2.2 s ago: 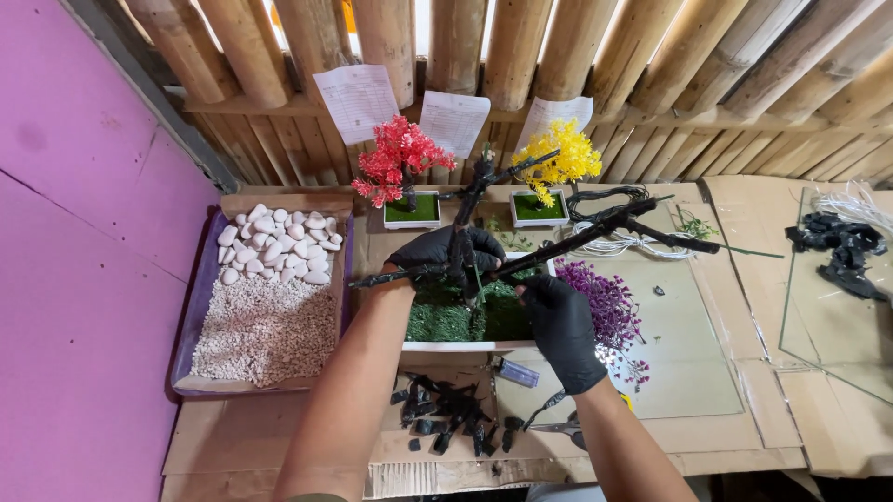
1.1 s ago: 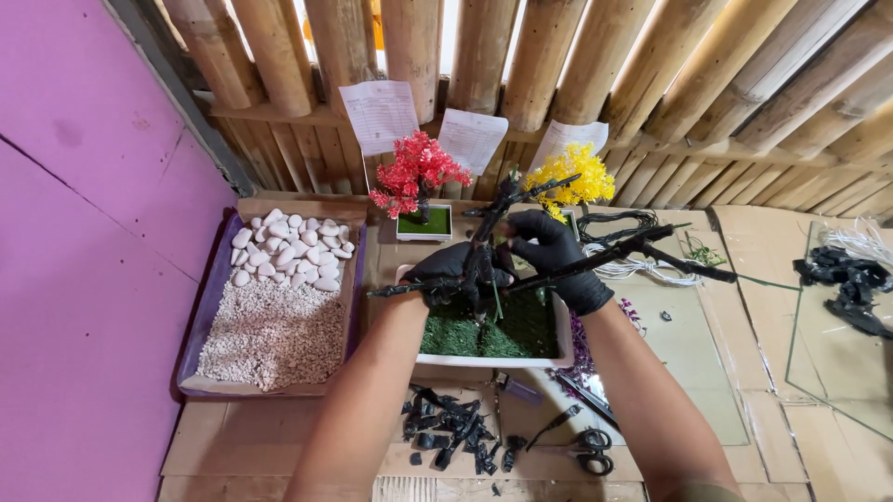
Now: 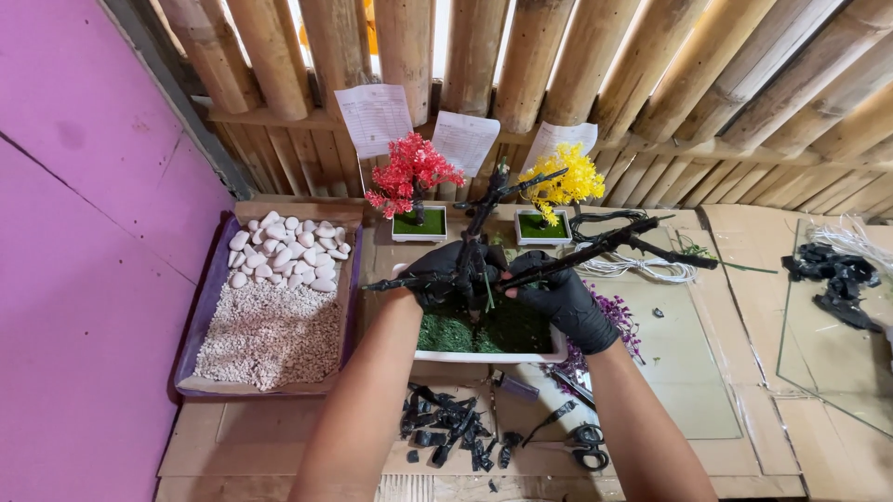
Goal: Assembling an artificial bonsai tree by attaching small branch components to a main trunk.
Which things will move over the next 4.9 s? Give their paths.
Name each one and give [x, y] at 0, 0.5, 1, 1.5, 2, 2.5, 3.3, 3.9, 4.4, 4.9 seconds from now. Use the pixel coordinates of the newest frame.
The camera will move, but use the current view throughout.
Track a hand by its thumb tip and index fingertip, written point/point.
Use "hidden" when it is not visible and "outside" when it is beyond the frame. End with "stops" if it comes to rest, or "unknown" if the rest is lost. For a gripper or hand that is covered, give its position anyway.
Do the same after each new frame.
left hand: [485, 280]/[503, 255] [489, 274]/[503, 251] [482, 273]/[488, 260] [486, 273]/[487, 271] [416, 262]/[423, 247] [501, 302]/[499, 303] [508, 305]/[497, 289] [502, 300]/[506, 301] [512, 324]/[505, 321] [517, 333]/[515, 318]

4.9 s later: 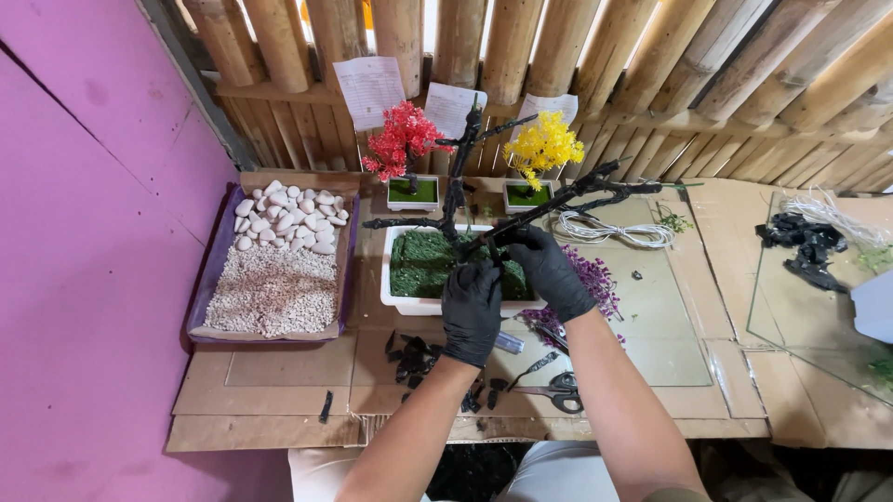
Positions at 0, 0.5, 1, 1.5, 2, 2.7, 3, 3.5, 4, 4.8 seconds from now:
left hand: [499, 279]/[498, 266] [503, 288]/[500, 268] [424, 249]/[430, 237] [404, 211]/[420, 204] [474, 203]/[475, 201] [473, 206]/[475, 205] [465, 213]/[467, 211] [470, 224]/[465, 214] [449, 243]/[457, 222] [462, 255]/[464, 250]
right hand: [498, 245]/[493, 229] [490, 255]/[493, 254] [491, 253]/[492, 245] [503, 207]/[494, 208] [468, 215]/[469, 210] [484, 189]/[477, 169] [538, 227]/[541, 223] [466, 223]/[461, 225] [466, 223]/[463, 228] [478, 248]/[474, 237]

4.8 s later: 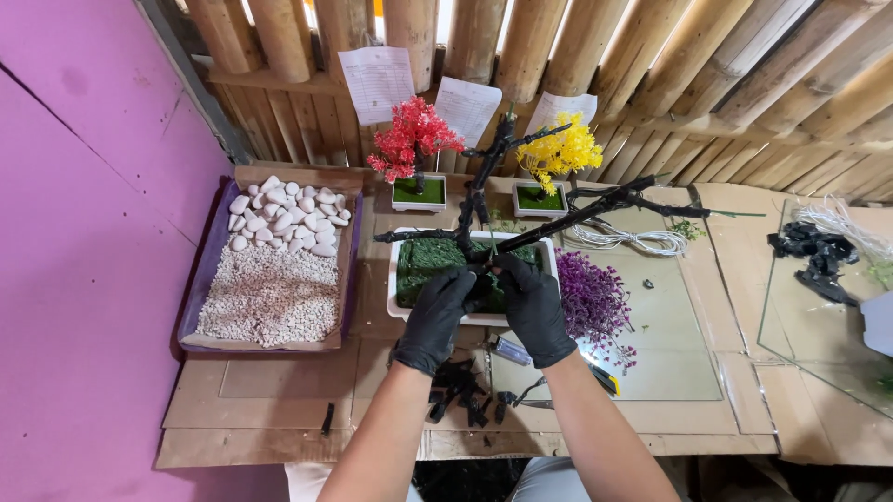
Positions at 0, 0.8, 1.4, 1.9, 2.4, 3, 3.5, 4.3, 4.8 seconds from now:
left hand: [478, 277]/[479, 270] [495, 265]/[498, 273] [494, 267]/[496, 269] [441, 236]/[449, 235] [458, 239]/[461, 230] [474, 233]/[487, 230] [463, 233]/[478, 232] [432, 334]/[388, 307] [471, 340]/[420, 309]
right hand: [496, 270]/[492, 259] [498, 264]/[508, 256] [501, 265]/[502, 262] [509, 251]/[510, 244] [508, 235]/[502, 225] [500, 221]/[500, 208] [496, 253]/[503, 225] [499, 252]/[500, 216] [504, 256]/[505, 238]

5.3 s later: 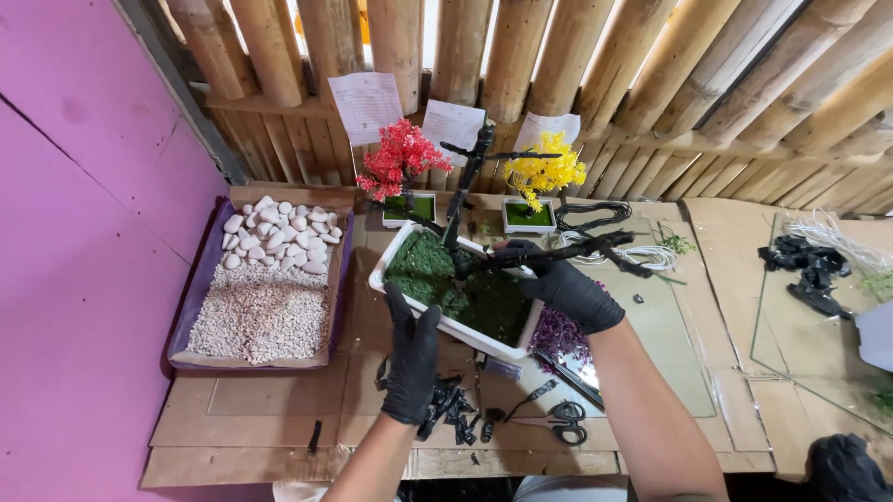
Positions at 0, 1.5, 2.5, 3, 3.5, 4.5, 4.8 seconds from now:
white planter with black bonsai trunk: [459, 287] [429, 276] [459, 290] [454, 287] [455, 294] stops
left hand: [431, 305]/[390, 280] [432, 235]/[438, 208] [455, 246]/[485, 226] [445, 304]/[458, 285] [457, 292]/[450, 277] stops
right hand: [518, 284]/[502, 252] [423, 329]/[442, 270] [419, 344]/[456, 293] [444, 361]/[454, 292] [456, 315]/[476, 272] [455, 301]/[458, 300] [459, 298]/[461, 296]

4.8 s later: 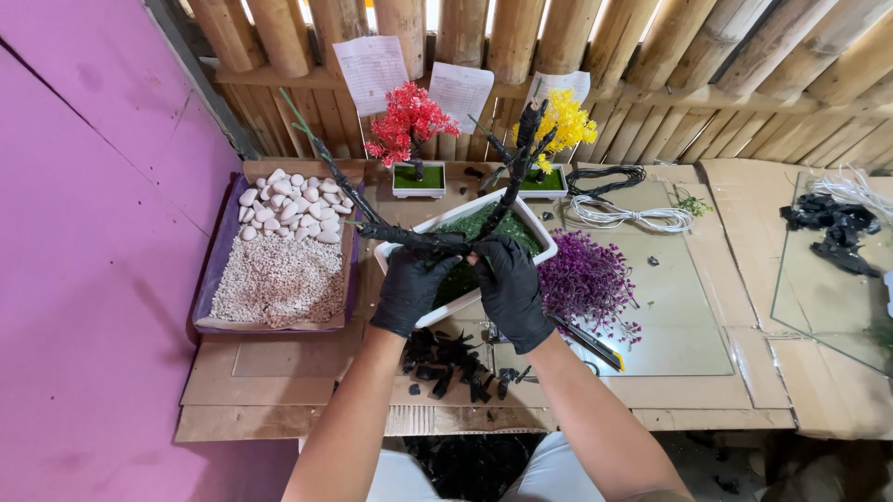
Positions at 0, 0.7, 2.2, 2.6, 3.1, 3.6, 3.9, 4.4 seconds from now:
small purple lighter: [518, 328] [518, 328] [510, 273] [504, 266] [490, 264] [490, 290] [462, 289] [463, 286]
right hand: [469, 255]/[471, 252] [536, 245]/[536, 242] [495, 273]/[507, 269] [490, 269]/[501, 265] [477, 268]/[491, 261] [476, 290]/[479, 262] [455, 291]/[470, 245] [454, 296]/[474, 247]

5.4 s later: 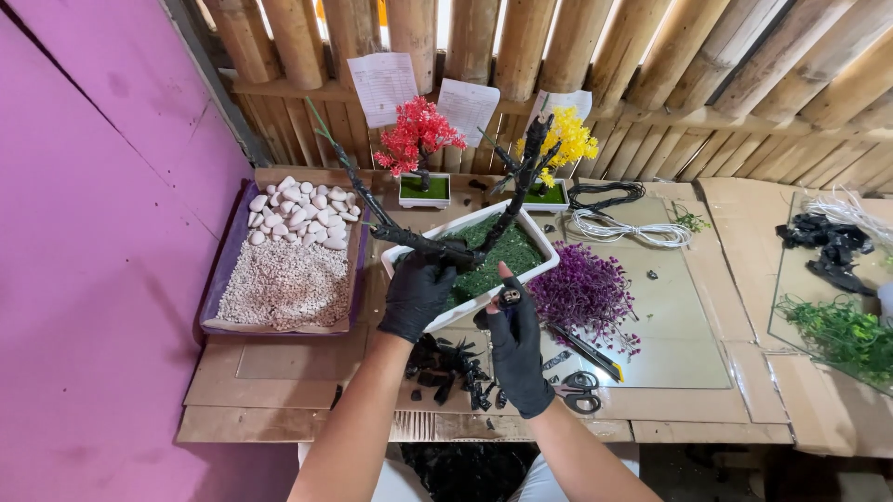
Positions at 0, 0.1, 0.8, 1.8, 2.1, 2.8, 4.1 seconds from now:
small purple lighter: [509, 298] [522, 309] [516, 334] stops
left hand: [459, 263]/[455, 256] [457, 265]/[457, 256] [456, 263]/[452, 254] [425, 315]/[391, 289] [421, 307]/[395, 283] [403, 279]/[390, 258] [403, 269]/[388, 249]
right hand: [494, 305]/[506, 268] [504, 312]/[509, 286] [504, 346]/[514, 325] [565, 256]/[574, 241] [552, 248]/[549, 251] [551, 276]/[547, 275] [553, 276]/[552, 273]

